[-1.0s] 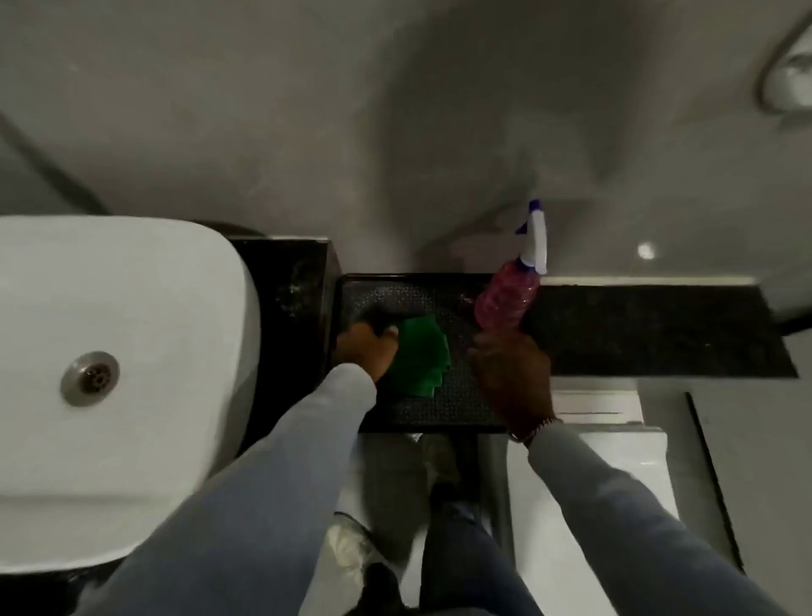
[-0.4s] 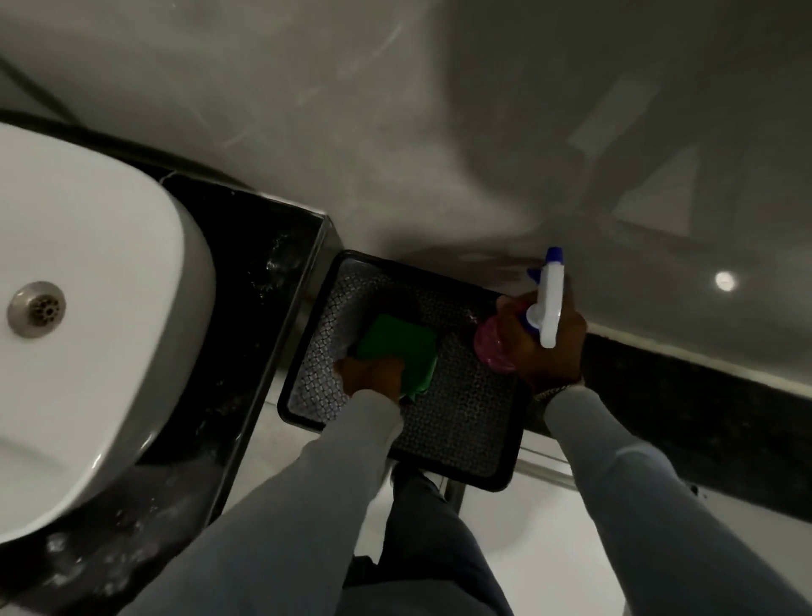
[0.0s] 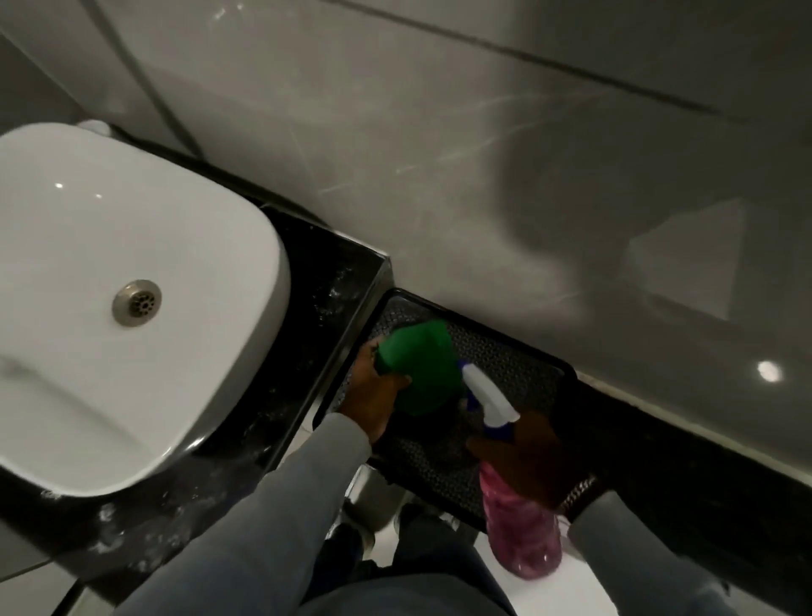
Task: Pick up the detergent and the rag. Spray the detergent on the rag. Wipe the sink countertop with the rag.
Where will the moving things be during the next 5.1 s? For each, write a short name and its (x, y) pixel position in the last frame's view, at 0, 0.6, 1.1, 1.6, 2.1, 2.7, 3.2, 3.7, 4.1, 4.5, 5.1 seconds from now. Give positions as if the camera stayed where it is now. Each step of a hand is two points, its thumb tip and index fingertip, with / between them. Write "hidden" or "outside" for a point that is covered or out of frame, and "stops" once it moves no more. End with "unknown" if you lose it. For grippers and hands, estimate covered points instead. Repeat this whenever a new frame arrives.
green rag: (421, 365) (418, 359) (413, 364) (415, 358) (403, 368) (376, 327) (328, 284) (325, 308) (326, 310) (302, 379) (288, 384)
pink detergent spray bottle: (510, 480) (500, 489) (497, 480) (512, 456) (559, 378) (583, 372) stops
left hand: (411, 381)/(394, 341) (402, 386)/(408, 346) (396, 379)/(399, 345) (398, 373)/(401, 341) (382, 375)/(373, 343) (345, 317)/(316, 287) (139, 415)/(104, 367) (147, 428)/(94, 354) (145, 425)/(93, 354) (145, 429)/(93, 354) (50, 428)/(31, 342)
right hand: (472, 441)/(485, 443) (435, 452)/(448, 437) (436, 439)/(450, 429) (475, 421)/(499, 443) (553, 351)/(591, 336) (373, 305)/(369, 286) (309, 315)/(322, 291) (308, 328)/(325, 290) (311, 326)/(327, 287) (295, 399)/(296, 350) (272, 392)/(302, 342)

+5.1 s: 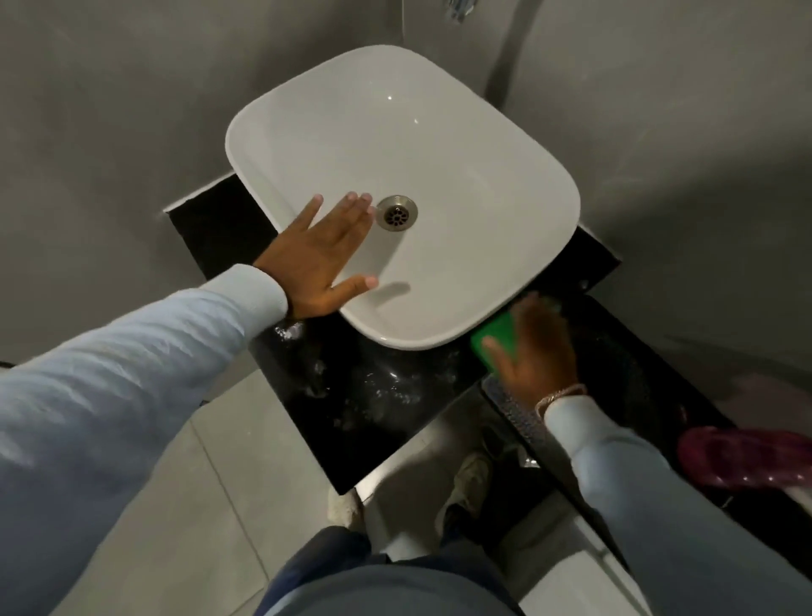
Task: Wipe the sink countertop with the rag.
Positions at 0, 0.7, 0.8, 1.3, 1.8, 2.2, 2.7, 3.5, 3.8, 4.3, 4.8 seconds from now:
green rag: (510, 334) (461, 355) (451, 361) (426, 370) (364, 392) (327, 370) (369, 269) (313, 362) (269, 283) (323, 360) (269, 278)
left hand: (373, 274)/(368, 206) (364, 279)/(376, 209) (363, 278)/(377, 209) (360, 280)/(378, 211) (326, 253)/(358, 191) (289, 197)/(312, 137) (270, 116)/(287, 51) (276, 185)/(314, 131) (273, 182)/(311, 126) stops
right hand: (488, 335)/(520, 306) (435, 349)/(484, 328) (422, 355)/(473, 336) (396, 354)/(452, 351) (338, 381)/(399, 391) (294, 358)/(349, 364) (342, 258)/(397, 264) (286, 350)/(344, 363) (273, 267)/(305, 269) (288, 353)/(329, 347) (213, 255)/(243, 234)

